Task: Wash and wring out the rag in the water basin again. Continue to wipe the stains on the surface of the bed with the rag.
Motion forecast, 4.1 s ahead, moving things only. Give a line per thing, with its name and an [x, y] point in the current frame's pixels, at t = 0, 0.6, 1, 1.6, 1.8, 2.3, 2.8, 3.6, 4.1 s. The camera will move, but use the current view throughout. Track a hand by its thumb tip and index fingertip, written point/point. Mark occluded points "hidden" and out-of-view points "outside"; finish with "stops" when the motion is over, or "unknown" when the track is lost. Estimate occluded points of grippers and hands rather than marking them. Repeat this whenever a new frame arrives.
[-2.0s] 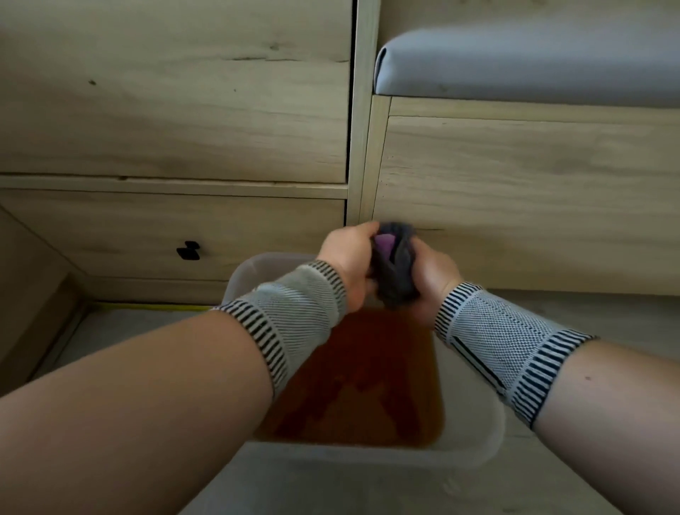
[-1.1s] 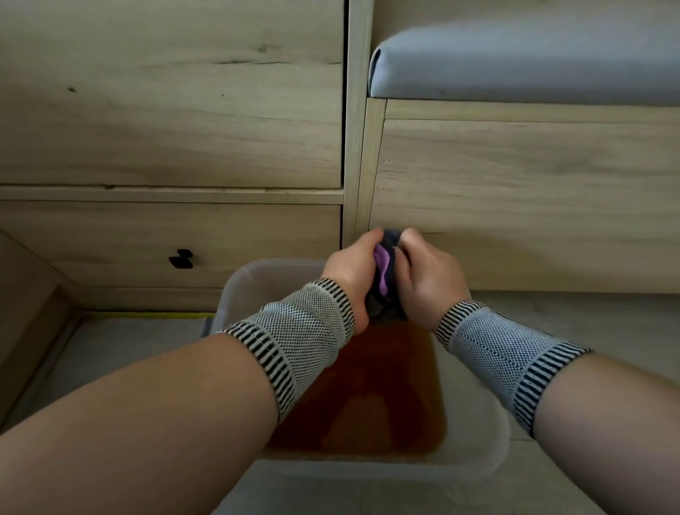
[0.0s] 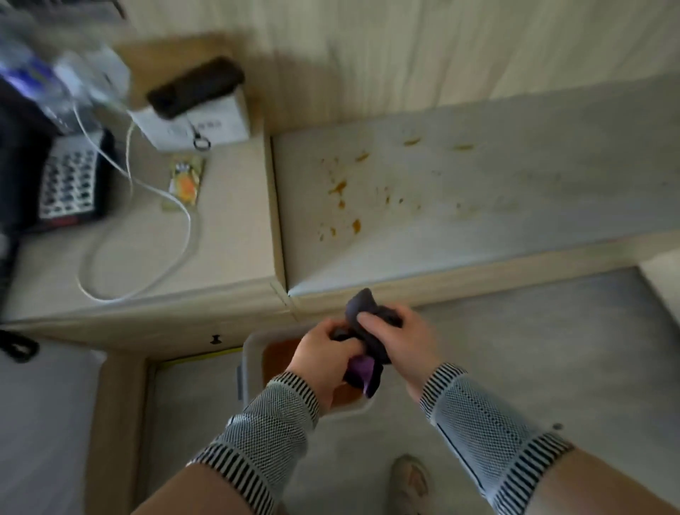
gray and purple rag: [365, 340] [672, 260] hidden hidden hidden hidden outside outside outside
left hand: [360, 354]/[361, 334] [677, 234]/[624, 277] unknown
right hand: [352, 319]/[361, 320] outside/[677, 210] unknown

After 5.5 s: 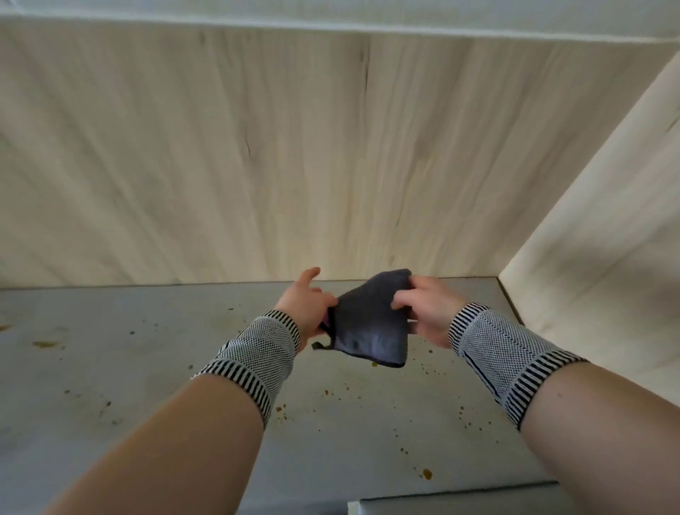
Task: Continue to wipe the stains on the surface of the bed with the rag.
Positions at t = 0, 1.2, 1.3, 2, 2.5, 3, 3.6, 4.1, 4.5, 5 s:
gray and purple rag: [371, 320] [483, 410] [481, 404] [524, 407] [504, 406] [494, 408] [487, 440] [454, 452] [403, 458] [401, 445]
left hand: [336, 304]/[322, 273] [437, 443]/[422, 408] [437, 447]/[420, 410] [444, 448]/[426, 404] [444, 452]/[426, 405] [442, 453]/[426, 404] [389, 433]/[388, 407] [351, 465]/[353, 423] stops
right hand: [390, 306]/[383, 291] [468, 429]/[469, 386] [485, 428]/[476, 388] [501, 414]/[508, 384] [490, 423]/[487, 386] [483, 429]/[474, 395] [504, 487]/[485, 464] [479, 498]/[455, 491] [419, 486]/[389, 477] [416, 472]/[389, 451]

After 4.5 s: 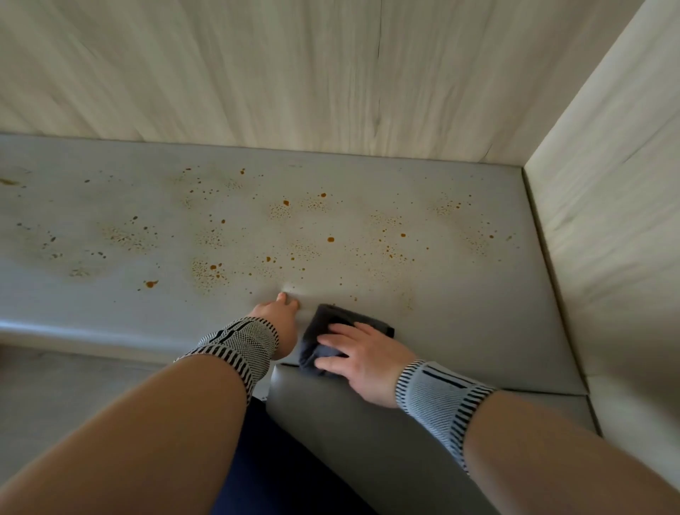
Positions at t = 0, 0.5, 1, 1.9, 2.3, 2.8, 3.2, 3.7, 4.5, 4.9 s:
gray and purple rag: [340, 336] [339, 322] [391, 300] [446, 279] [456, 283] [429, 244] [424, 253] [435, 243] [489, 242] [507, 244]
left hand: [275, 327]/[295, 295] [275, 327]/[294, 297] [319, 324]/[301, 299] [435, 321]/[408, 257] [431, 278]/[415, 247] [434, 251]/[431, 225] [438, 266]/[420, 233] [444, 256]/[438, 223] [484, 250]/[505, 228] [501, 250]/[522, 231]
right hand: [344, 361]/[313, 347] [344, 346]/[319, 322] [397, 322]/[372, 294] [460, 270]/[457, 243] [498, 285]/[515, 269] [500, 276]/[514, 271] [501, 278]/[515, 270] [503, 278]/[516, 269] [511, 284]/[532, 268] [503, 287]/[529, 271]

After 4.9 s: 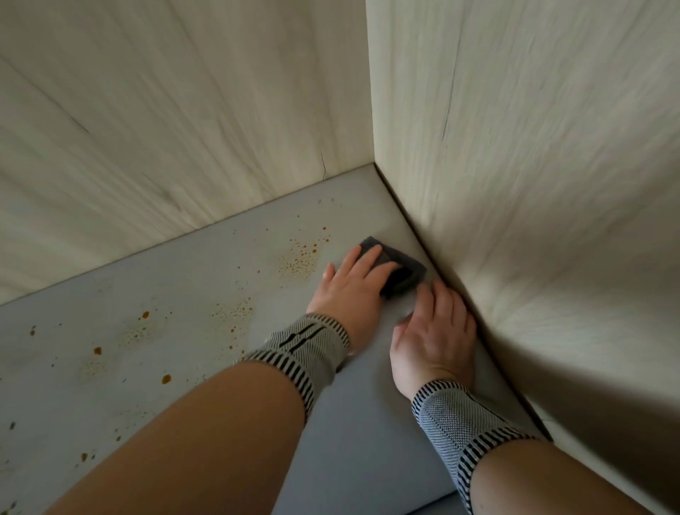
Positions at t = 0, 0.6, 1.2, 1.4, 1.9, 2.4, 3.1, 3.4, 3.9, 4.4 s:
gray and purple rag: [387, 270] [341, 239] [320, 277] [323, 275] [332, 235] [358, 185] [340, 210] [285, 216] [324, 237] [323, 258]
left hand: [380, 286]/[394, 249] [342, 253]/[343, 219] [320, 293]/[324, 251] [320, 297]/[324, 253] [331, 249]/[336, 212] [354, 201]/[361, 167] [338, 221]/[344, 187] [290, 230]/[284, 200] [324, 248]/[327, 214] [319, 269]/[326, 237]
right hand: [406, 325]/[425, 291] [405, 325]/[423, 289] [407, 318]/[419, 292] [404, 313]/[415, 281] [377, 277]/[400, 249] [370, 293]/[401, 252] [373, 288]/[401, 249] [380, 277]/[402, 247] [383, 270]/[403, 245] [379, 269]/[401, 246]

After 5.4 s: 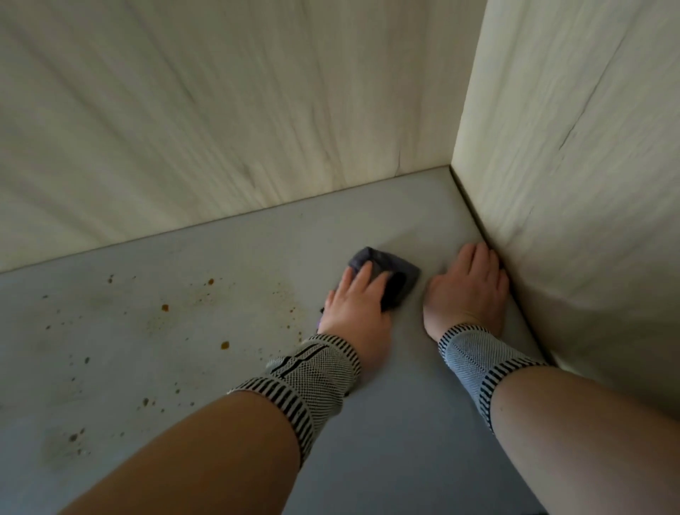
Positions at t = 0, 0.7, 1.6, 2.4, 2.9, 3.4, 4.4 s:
gray and purple rag: [378, 280] [402, 287] [359, 343] [463, 385] [370, 429] [323, 441] [320, 368]
left hand: [387, 301]/[387, 261] [319, 405]/[288, 341] [331, 403]/[287, 338] [299, 459]/[299, 381] [323, 483]/[312, 401] [296, 478]/[302, 398] outside/[194, 411]
right hand: [448, 278]/[473, 250] [385, 319]/[384, 275] [348, 375]/[341, 338] [415, 414]/[439, 389] [356, 502]/[362, 462] [313, 503]/[313, 468] [308, 391]/[309, 363]

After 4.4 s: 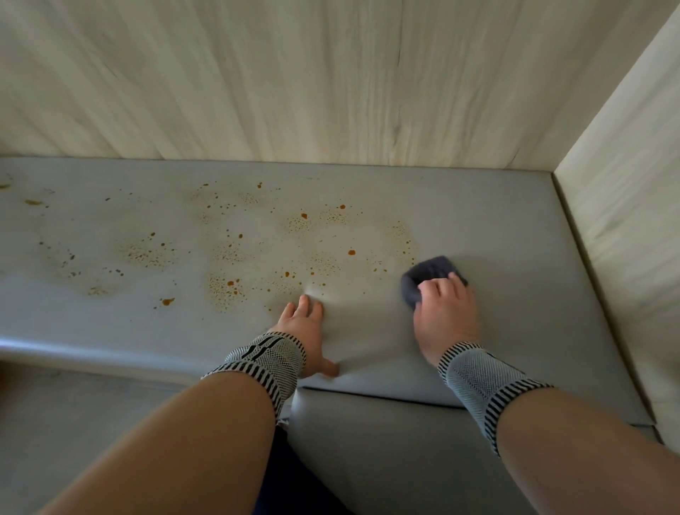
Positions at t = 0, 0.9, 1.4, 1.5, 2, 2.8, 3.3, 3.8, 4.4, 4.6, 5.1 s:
gray and purple rag: [432, 284] [372, 317] [445, 293] [412, 301] [378, 313] [365, 305] [327, 310] [306, 316] [371, 271] [325, 295] [325, 291]
left hand: [340, 369]/[318, 293] [342, 369]/[319, 294] [343, 369]/[319, 292] [343, 369]/[318, 294] [339, 370]/[319, 296] [270, 330]/[263, 294] [246, 338]/[260, 303] [250, 341]/[261, 292] [281, 323]/[262, 291] [290, 332]/[260, 290] [293, 334]/[261, 292]
right hand: [422, 296]/[421, 281] [370, 345]/[391, 342] [422, 301]/[424, 276] [391, 319]/[381, 286] [367, 327]/[352, 296] [349, 323]/[335, 298] [309, 331]/[293, 303] [298, 343]/[281, 325] [354, 287]/[353, 261] [314, 316]/[300, 298] [329, 311]/[309, 291]

